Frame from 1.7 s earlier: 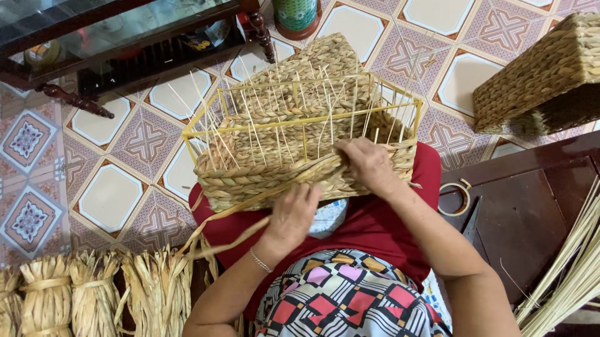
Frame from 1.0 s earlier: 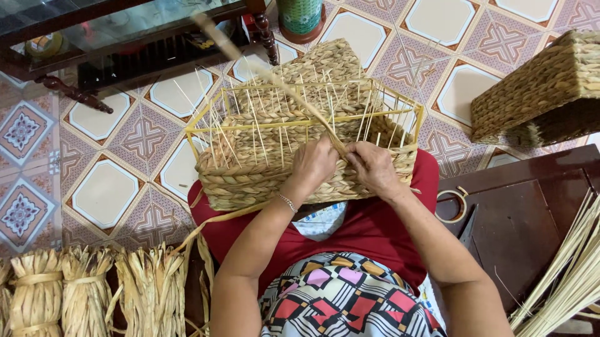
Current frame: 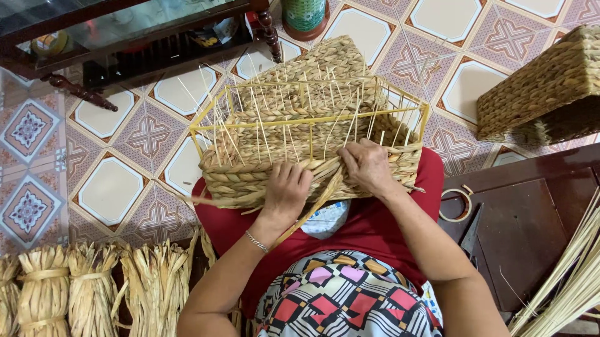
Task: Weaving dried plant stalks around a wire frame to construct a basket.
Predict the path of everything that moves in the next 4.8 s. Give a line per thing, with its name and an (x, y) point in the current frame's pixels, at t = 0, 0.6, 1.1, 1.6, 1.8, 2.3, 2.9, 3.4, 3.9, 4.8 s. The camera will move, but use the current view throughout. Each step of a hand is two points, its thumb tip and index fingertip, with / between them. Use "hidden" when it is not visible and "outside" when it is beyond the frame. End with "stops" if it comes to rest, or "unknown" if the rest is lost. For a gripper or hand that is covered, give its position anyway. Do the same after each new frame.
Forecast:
left hand: (305, 174)/(304, 176) (302, 197)/(306, 193) (319, 172)/(322, 161) (307, 148)/(318, 154) (324, 183)/(330, 177) (290, 174)/(288, 176) (303, 179)/(303, 177) (323, 179)/(324, 174) (314, 148)/(319, 143) (318, 157)/(312, 137)
right hand: (341, 151)/(346, 154) (337, 156)/(333, 147) (340, 159)/(338, 150) (338, 154)/(336, 146) (331, 152)/(334, 151) (329, 148)/(336, 150) (328, 165)/(319, 151) (325, 157)/(329, 148) (324, 143)/(329, 143) (326, 155)/(329, 147)

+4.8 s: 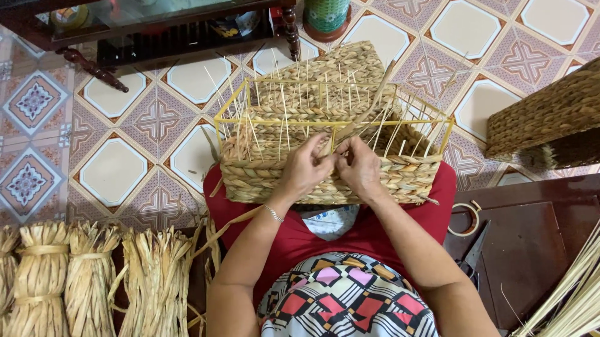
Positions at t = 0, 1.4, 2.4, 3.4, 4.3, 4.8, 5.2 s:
left hand: (332, 158)/(328, 137) (296, 157)/(299, 159) (256, 174)/(237, 159) (309, 184)/(306, 186) (291, 192)/(294, 186) (307, 166)/(313, 162) (314, 156)/(316, 159)
right hand: (341, 156)/(344, 149) (436, 153)/(435, 147) (445, 132)/(444, 124) (333, 142)/(342, 137) (333, 158)/(326, 147) (333, 156)/(335, 151) (335, 156)/(336, 149)

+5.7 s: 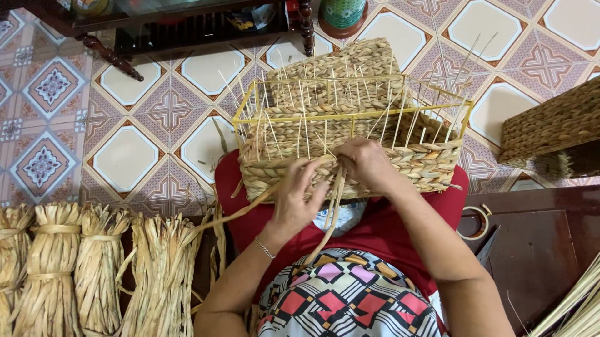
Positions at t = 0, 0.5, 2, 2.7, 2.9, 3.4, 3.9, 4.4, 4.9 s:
left hand: (327, 183)/(321, 164) (312, 169)/(305, 164) (328, 173)/(326, 176) (292, 174)/(297, 165) (317, 197)/(302, 161) (305, 163)/(304, 158) (304, 152)/(308, 158) (289, 158)/(283, 158) (299, 173)/(287, 163)
right hand: (340, 155)/(334, 151) (341, 146)/(347, 143) (331, 153)/(328, 148) (327, 148)/(334, 145) (329, 144)/(329, 130) (321, 155)/(322, 149) (329, 150)/(331, 152) (319, 153)/(328, 155) (319, 144)/(329, 138)

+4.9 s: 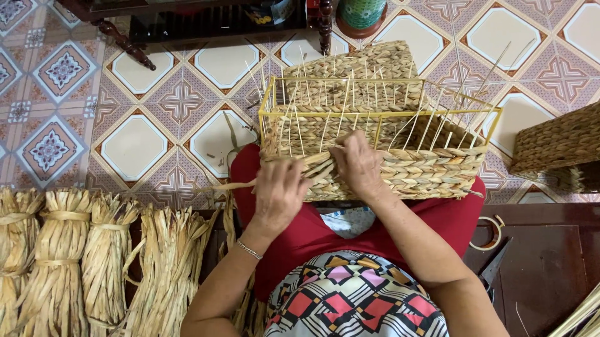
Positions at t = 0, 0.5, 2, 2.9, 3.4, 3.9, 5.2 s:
long dried plant stalk: hidden hidden hidden (181, 242) (221, 215) (206, 236) (231, 195)
left hand: (311, 175)/(299, 164) (312, 161)/(313, 149) (299, 163)/(287, 166) (190, 236)/(189, 235) (256, 187)/(257, 182) (242, 225)/(247, 218) (315, 169)/(317, 157)
right hand: (331, 147)/(342, 141) (326, 160)/(328, 157) (324, 152)/(325, 142) (322, 153)/(322, 146) (323, 152)/(328, 145) (325, 155)/(328, 150) (327, 146)/(333, 147)

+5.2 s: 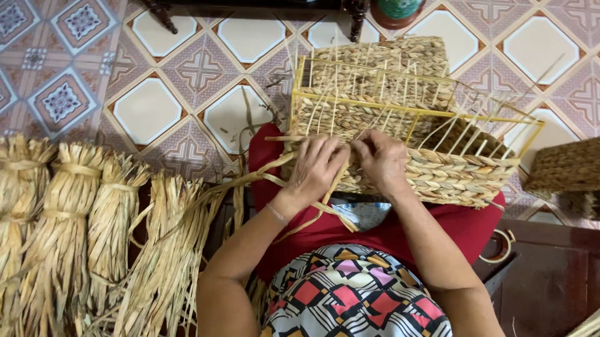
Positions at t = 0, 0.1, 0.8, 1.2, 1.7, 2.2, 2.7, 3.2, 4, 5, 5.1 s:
long dried plant stalk: (251, 176) (248, 178) (204, 212) (182, 244) (185, 267) (184, 290) (224, 266) (237, 256) (208, 255) (221, 229) (227, 228)
left hand: (340, 161)/(345, 150) (320, 179)/(322, 169) (138, 207)/(146, 206) (254, 135)/(250, 130) (249, 154)/(244, 152) (151, 249)/(145, 242) (166, 239)/(150, 230) (184, 308)/(186, 296) (130, 307)/(136, 307) (293, 229)/(283, 212) (327, 213)/(317, 187)
right hand: (355, 139)/(360, 141) (353, 139)/(361, 138) (356, 138)/(360, 137) (358, 135)/(361, 137) (361, 132)/(365, 131) (363, 128)/(368, 128) (362, 133)/(367, 133) (364, 132)/(368, 133) (360, 133)/(366, 134) (355, 135)/(370, 122) (354, 140)/(355, 137)

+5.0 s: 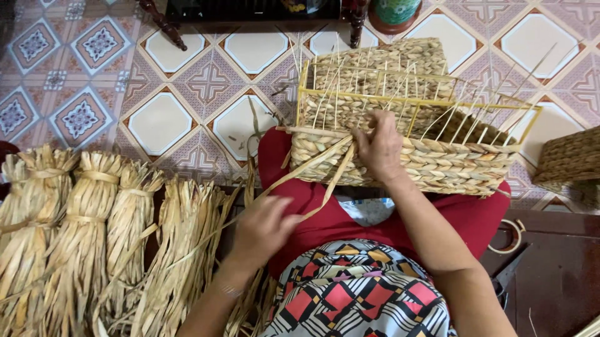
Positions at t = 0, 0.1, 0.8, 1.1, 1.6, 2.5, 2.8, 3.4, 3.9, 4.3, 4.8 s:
long dried plant stalk: (230, 223) (235, 221) (201, 144) (227, 179) (292, 212) (249, 175) (254, 182) (250, 178) (271, 184) (256, 159) (255, 183)
left hand: (298, 218)/(287, 202) (331, 202)/(320, 177) (342, 153)/(340, 147) (332, 126)/(331, 116) (342, 152)/(342, 151) (335, 179)/(326, 158) (308, 160)/(312, 154) (331, 158)/(332, 147) (319, 138)/(319, 136) (329, 152)/(322, 148) (302, 151)/(297, 156)
right hand: (356, 127)/(370, 112) (355, 132)/(356, 128) (351, 138)/(350, 137) (351, 139)/(352, 139) (344, 135)/(343, 138) (341, 129)/(346, 120) (340, 147)/(335, 138) (335, 140)/(341, 144) (337, 140)/(338, 134) (333, 143)/(332, 143) (331, 135)/(339, 136)

